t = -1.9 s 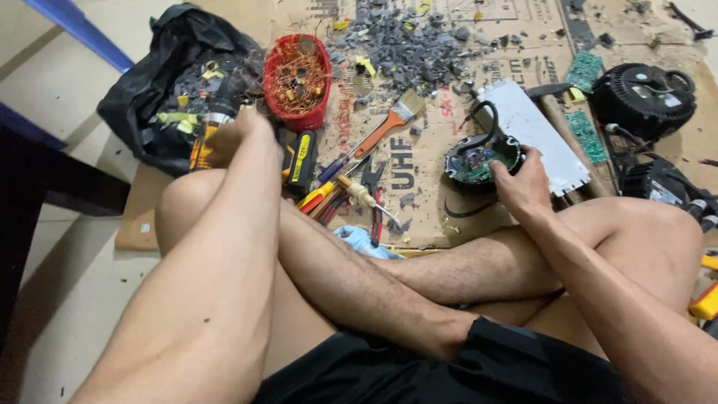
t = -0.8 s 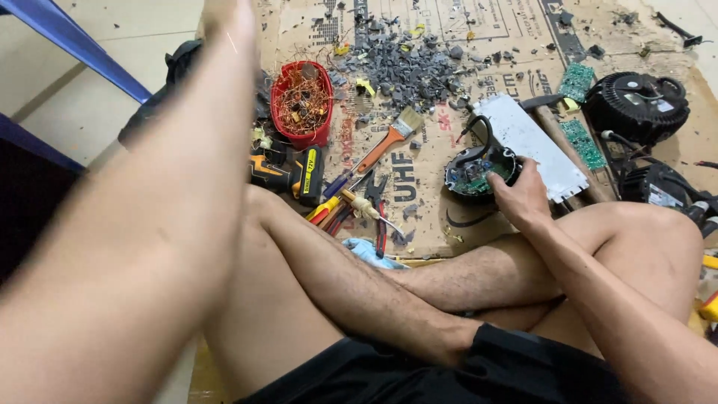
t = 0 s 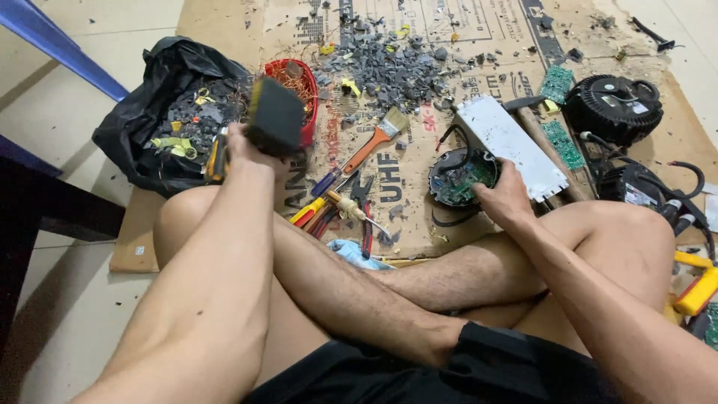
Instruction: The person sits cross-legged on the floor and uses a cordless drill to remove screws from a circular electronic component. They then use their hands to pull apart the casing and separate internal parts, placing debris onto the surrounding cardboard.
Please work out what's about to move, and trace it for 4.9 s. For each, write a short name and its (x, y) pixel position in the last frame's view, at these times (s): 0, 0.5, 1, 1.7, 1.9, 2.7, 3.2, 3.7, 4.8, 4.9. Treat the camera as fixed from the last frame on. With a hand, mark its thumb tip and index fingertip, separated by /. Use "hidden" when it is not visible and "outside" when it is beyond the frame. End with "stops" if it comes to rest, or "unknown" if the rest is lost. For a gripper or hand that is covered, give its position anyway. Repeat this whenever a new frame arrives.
orange and black cordless drill: (256, 132) (182, 153) (308, 187) (409, 185) (404, 184) stops
left hand: (243, 108)/(262, 119) (225, 130)/(199, 152) (332, 155)/(337, 164) (420, 201)/(412, 210) (415, 205)/(409, 208) (410, 199)/(406, 204) (411, 201)/(406, 206) stops
right hand: (479, 187)/(501, 161) (479, 186)/(499, 159) (499, 181)/(498, 156) (488, 169)/(497, 159) stops

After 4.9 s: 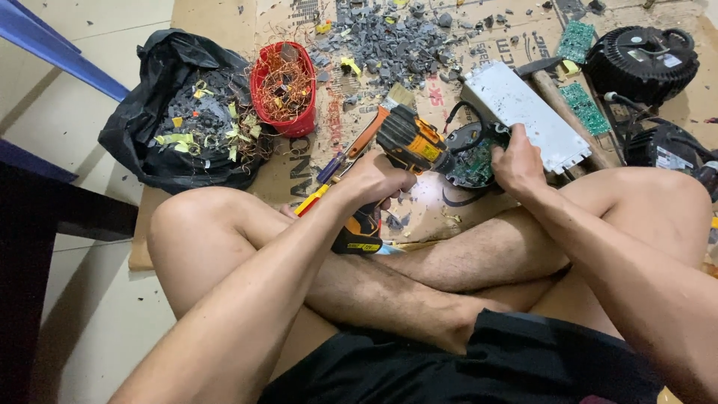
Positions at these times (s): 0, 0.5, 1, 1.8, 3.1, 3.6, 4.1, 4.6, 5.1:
orange and black cordless drill: (389, 166) (385, 161) (389, 163) (391, 166) (366, 139) (383, 170) (393, 181) stops
left hand: (410, 185)/(404, 191) (407, 178)/(402, 183) (408, 182)/(402, 185) (413, 183)/(406, 189) (398, 148)/(380, 152) (390, 180)/(380, 163) (400, 194)/(386, 171) (396, 195)/(386, 168) (393, 193)/(387, 168)
right hand: (493, 147)/(504, 135) (492, 146)/(504, 135) (496, 148)/(506, 137) (493, 148)/(505, 136) (496, 146)/(526, 124) (459, 186)/(468, 170) (454, 190)/(463, 179) (457, 193)/(459, 187) (461, 195)/(465, 183)

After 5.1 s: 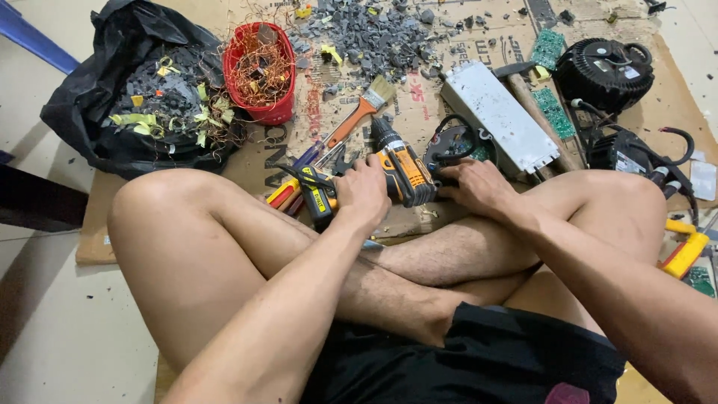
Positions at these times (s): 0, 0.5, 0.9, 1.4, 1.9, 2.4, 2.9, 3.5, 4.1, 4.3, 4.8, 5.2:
orange and black cordless drill: (378, 180) (346, 158) (383, 165) (380, 188) (378, 205) (389, 189) (379, 202) (358, 184) (357, 192) stops
left hand: (374, 189)/(368, 163) (365, 173)/(359, 162) (400, 186)/(390, 180) (386, 203)/(384, 193) (375, 219)/(388, 195) (389, 206)/(393, 193) (374, 214)/(388, 190) (356, 194)/(359, 167) (352, 196)/(360, 174) stops
right hand: (440, 193)/(444, 181) (478, 151)/(501, 129) (473, 159)/(493, 152) (477, 159)/(495, 145) (478, 160)/(495, 146) (479, 161)/(492, 147) (472, 157)/(499, 144) (450, 164)/(448, 163) (454, 167)/(444, 167) (453, 166)/(448, 165) (446, 176)/(444, 170) (443, 179)/(449, 170)

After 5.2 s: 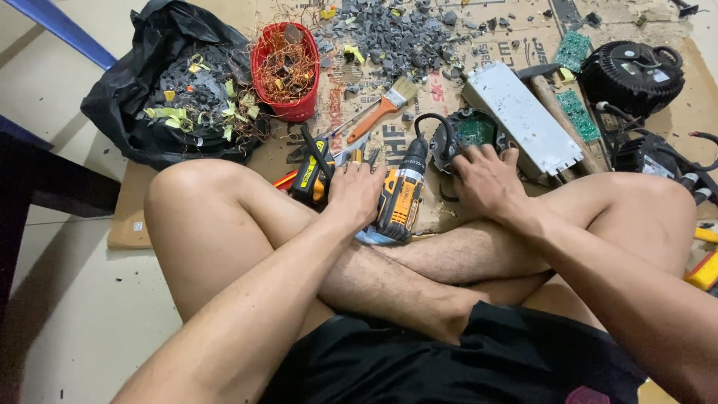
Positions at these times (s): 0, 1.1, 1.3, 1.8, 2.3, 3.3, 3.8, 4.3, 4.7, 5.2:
orange and black cordless drill: (374, 189) (375, 193) (376, 198) (383, 185) (371, 164) (317, 133) stops
round black casing with green circuit board: (467, 140) (453, 139) (453, 139) (472, 141) (476, 149) (471, 162) (469, 182) (462, 186) (465, 189) (464, 178)
left hand: (367, 196)/(376, 174) (373, 208)/(378, 174) (371, 202)/(378, 173) (377, 202)/(384, 170) (363, 176)/(370, 142) (366, 173)/(364, 163) (366, 170)/(372, 157) (422, 207)/(418, 210) (434, 212)/(430, 213) (448, 213)/(448, 219)
right hand: (458, 179)/(464, 170) (380, 118)/(390, 131) (344, 33)/(352, 19) (493, 156)/(510, 150) (494, 158)/(512, 145) (492, 134)/(498, 136) (474, 144)/(480, 151) (471, 144)/(474, 150) (466, 149)/(469, 156) (471, 140)/(477, 147)

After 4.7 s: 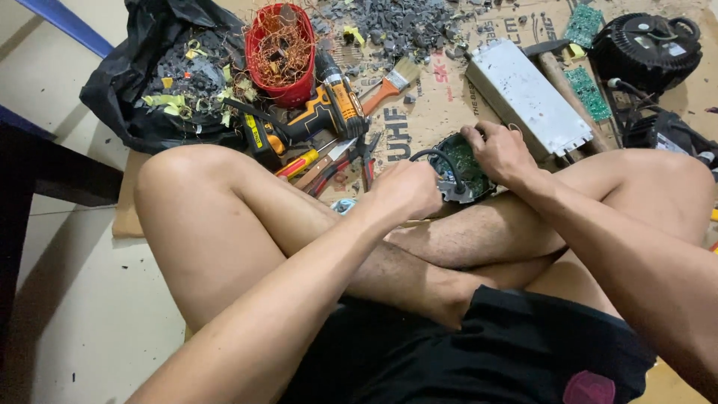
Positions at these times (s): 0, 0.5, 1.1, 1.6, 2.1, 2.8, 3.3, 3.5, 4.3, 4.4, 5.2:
cream-handled screwdriver: (424, 183) (430, 179) hidden hidden hidden hidden (425, 184) (434, 167) hidden hidden hidden
left hand: (432, 195)/(429, 197) (446, 195)/(448, 201) (424, 196)/(425, 197) (434, 206)/(429, 198) (437, 185)/(439, 182) (429, 166)/(420, 172) (423, 193)/(428, 190) (435, 179)/(440, 175) (424, 187)/(426, 184) (424, 185)/(426, 183) (425, 174)/(427, 174)

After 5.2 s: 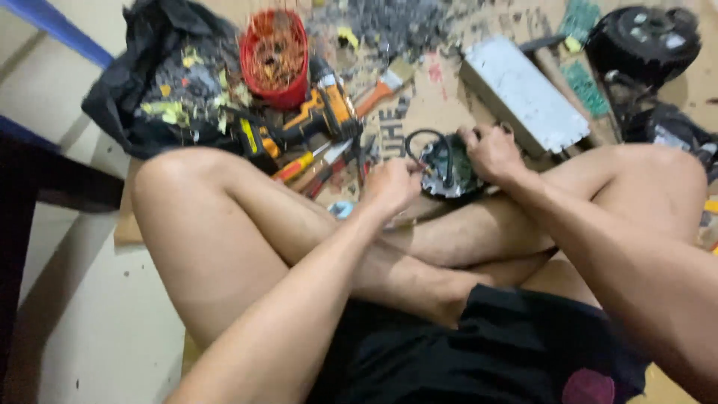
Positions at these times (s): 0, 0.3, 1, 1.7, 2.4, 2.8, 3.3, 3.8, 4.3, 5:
left hand: (418, 176)/(421, 176) (428, 163)/(429, 159) (417, 184)/(406, 186) (416, 184)/(407, 190) (418, 197)/(404, 193) (422, 202)/(413, 201) (418, 206)/(422, 207) (413, 186)/(412, 178) (411, 194)/(412, 196) (406, 190)/(405, 189)
right hand: (464, 131)/(471, 135) (456, 127)/(459, 137) (452, 131)/(456, 137) (448, 132)/(456, 138) (448, 134)/(454, 139) (451, 134)/(457, 141) (450, 133)/(459, 140) (463, 135)/(472, 146) (446, 135)/(455, 142) (454, 131)/(462, 140)

